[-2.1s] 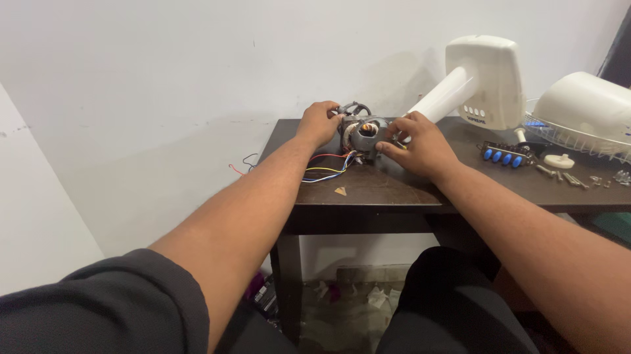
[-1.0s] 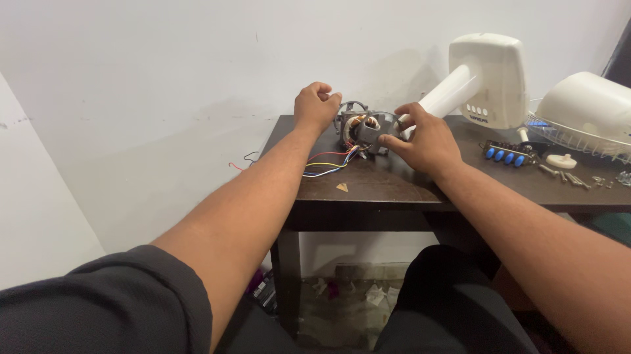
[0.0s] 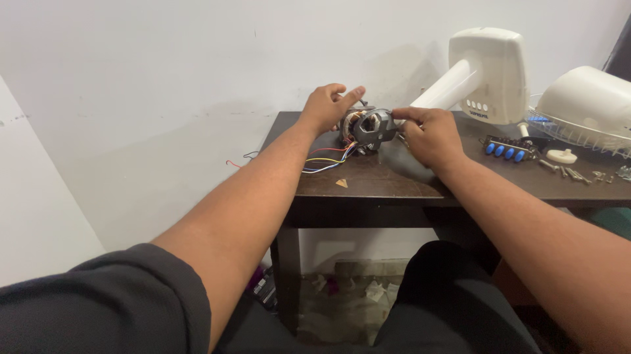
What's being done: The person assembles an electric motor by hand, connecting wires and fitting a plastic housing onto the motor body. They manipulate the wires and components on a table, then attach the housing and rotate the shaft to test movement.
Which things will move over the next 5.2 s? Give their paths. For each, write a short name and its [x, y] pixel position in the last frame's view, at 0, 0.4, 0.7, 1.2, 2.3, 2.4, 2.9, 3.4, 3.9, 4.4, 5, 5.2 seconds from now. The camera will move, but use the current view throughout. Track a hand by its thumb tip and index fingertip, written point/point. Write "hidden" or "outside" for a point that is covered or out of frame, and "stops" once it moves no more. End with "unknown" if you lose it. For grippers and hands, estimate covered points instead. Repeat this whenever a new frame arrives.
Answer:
electric fan motor with copper coils and coloured wires: [353, 122] [355, 121] [357, 119] [366, 115] [367, 112] [365, 111] stops
grey motor end housing: [376, 127] [377, 126] [380, 128] [370, 134] [371, 142] [370, 140] [371, 139] [371, 142] [376, 139] [375, 140] [369, 137] [372, 132]
left hand: [363, 88]/[343, 88] [374, 103]/[365, 117] [368, 107]/[366, 113] [370, 107]/[367, 111] [363, 104]/[348, 99] [354, 106]/[335, 97] [371, 159]/[351, 137] [373, 160]/[358, 126] [372, 161]/[358, 125] [372, 162]/[357, 126] [371, 160]/[352, 120] [368, 154]/[349, 123]
right hand: [407, 123]/[396, 113] [399, 127]/[395, 110] [398, 110]/[401, 117] [384, 138]/[386, 125] [378, 141]/[390, 135] [379, 142]/[392, 131] [379, 141]/[390, 130] [379, 141]/[389, 135] [396, 127]/[398, 127] [386, 131]/[395, 133] [383, 138]/[392, 138] [380, 141]/[393, 136]

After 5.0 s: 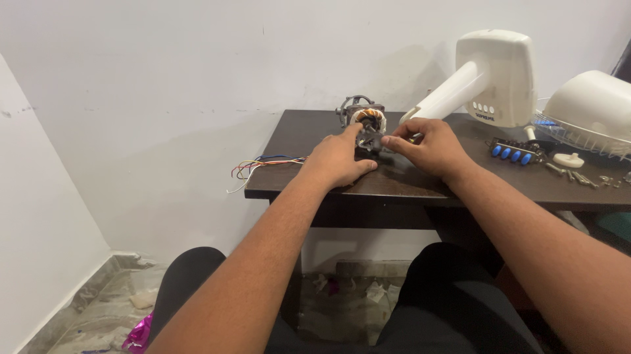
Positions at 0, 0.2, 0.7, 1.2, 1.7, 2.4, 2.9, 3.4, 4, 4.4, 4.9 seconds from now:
grey motor end housing: [372, 143] [376, 138] [388, 132] [394, 133] [396, 133] [402, 125] [397, 131] stops
left hand: [374, 167]/[356, 125] [371, 160]/[352, 128] [366, 162]/[355, 150] [359, 136]/[356, 140] [371, 152]/[372, 133] [380, 115]/[383, 125] [366, 121]/[369, 127] [383, 134]/[376, 130] [381, 138]/[378, 140] [375, 138]/[376, 136] [378, 134]/[378, 138]
right hand: [386, 144]/[395, 145] [384, 148]/[397, 142] [404, 126]/[404, 128] [410, 126]/[409, 121] [413, 126]/[410, 119] [420, 127]/[417, 119] [412, 130]/[413, 120] [415, 128]/[415, 122] [418, 127]/[416, 125] [418, 126]/[416, 125] [413, 127]/[416, 124]

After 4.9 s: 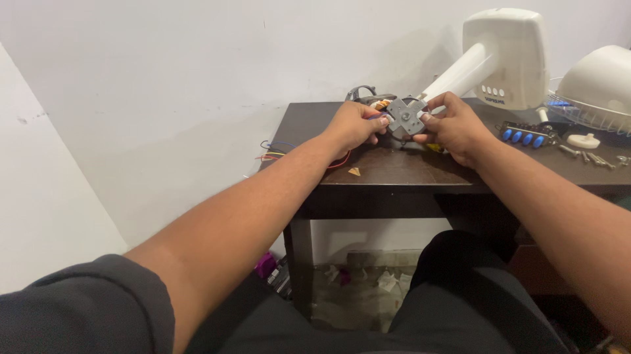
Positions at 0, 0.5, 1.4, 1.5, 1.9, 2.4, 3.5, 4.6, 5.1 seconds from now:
electric fan motor with copper coils and coloured wires: [375, 104] [375, 103] [373, 101] [372, 100] [378, 101] [383, 107] [382, 116] stops
grey motor end housing: [405, 117] [401, 117] [395, 118] [393, 119] [396, 136] [386, 137] [326, 110] [317, 103] [336, 129]
left hand: [386, 122]/[385, 126] [378, 117]/[379, 123] [379, 113]/[383, 113] [381, 102]/[385, 109] [406, 123]/[393, 112] [376, 127]/[384, 116] [303, 93]/[307, 108] [294, 93]/[304, 96] [325, 107]/[341, 110]
right hand: [422, 114]/[425, 110] [420, 113]/[422, 107] [411, 133]/[400, 112] [407, 124]/[401, 115] [400, 133]/[395, 113] [401, 124]/[406, 120] [425, 130]/[410, 126] [512, 79]/[471, 91] [416, 127]/[422, 127]

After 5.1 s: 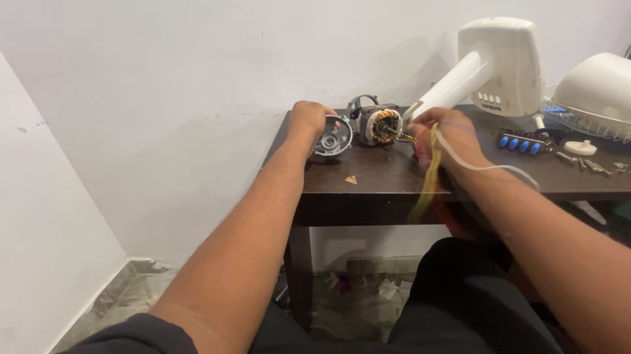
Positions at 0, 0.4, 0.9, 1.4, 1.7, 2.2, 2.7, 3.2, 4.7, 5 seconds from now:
electric fan motor with copper coils and coloured wires: [379, 124] [378, 122] [378, 125] [364, 110] [356, 110] [354, 117] [354, 116] [354, 117] [364, 112] [365, 109]
grey motor end housing: [332, 137] [337, 146] [351, 151] stops
left hand: [321, 113]/[337, 116] [342, 112]/[326, 125] [386, 125]/[365, 107] [350, 116]/[350, 109] [339, 118]/[337, 111] [336, 121]/[332, 120] [342, 120]/[332, 124] [340, 124]/[337, 123] [342, 123]/[337, 118] [341, 124]/[339, 117]
right hand: [411, 132]/[417, 132] [400, 146]/[409, 137] [399, 148]/[399, 139] [394, 142]/[397, 127] [392, 144]/[390, 127] [390, 144]/[388, 126] [391, 143]/[391, 124] [388, 140]/[397, 118] [394, 142]/[402, 146] [399, 143]/[405, 149]

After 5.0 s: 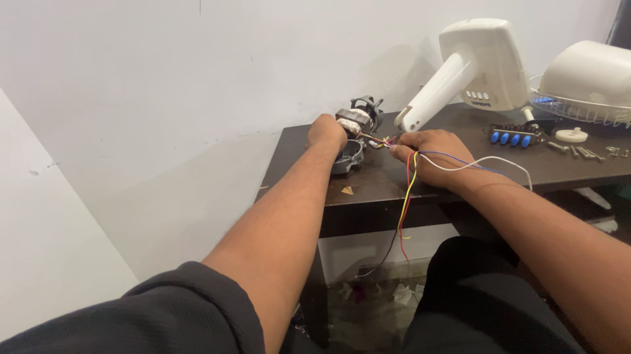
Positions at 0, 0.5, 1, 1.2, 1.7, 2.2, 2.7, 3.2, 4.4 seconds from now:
electric fan motor with copper coils and coloured wires: [357, 119] [350, 119] [351, 123] [349, 124] [352, 123] [352, 124] [359, 127] [367, 131] hidden
left hand: [337, 135]/[334, 129] [335, 131]/[329, 128] [331, 109]/[329, 123] [327, 82]/[331, 98] [365, 133]/[386, 120] [381, 127]/[387, 118] [381, 118]/[380, 114] [368, 110]/[376, 110] [378, 125]/[378, 122]
right hand: [393, 149]/[400, 154] [401, 152]/[404, 151] [401, 141]/[408, 150] [410, 136]/[410, 151] [429, 123]/[414, 128] [455, 111]/[443, 118] [389, 151]/[389, 127] [376, 131]/[389, 127] [385, 131]/[378, 114]

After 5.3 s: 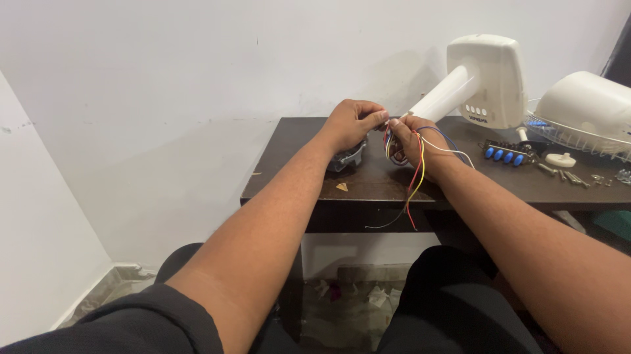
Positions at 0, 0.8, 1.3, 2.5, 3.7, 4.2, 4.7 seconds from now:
electric fan motor with copper coils and coloured wires: hidden hidden hidden hidden [375, 128] [366, 127] [353, 125]
left hand: [385, 115]/[386, 119] [382, 115]/[380, 123] [381, 119]/[381, 121] [379, 116]/[376, 121] [383, 118]/[382, 112] [408, 127]/[429, 108] [466, 174]/[468, 170]
right hand: [392, 120]/[388, 136] [378, 129]/[391, 126] [379, 131]/[394, 127] [376, 132]/[390, 128] [481, 125]/[449, 136] [548, 164]/[531, 165] [549, 143]/[516, 152]

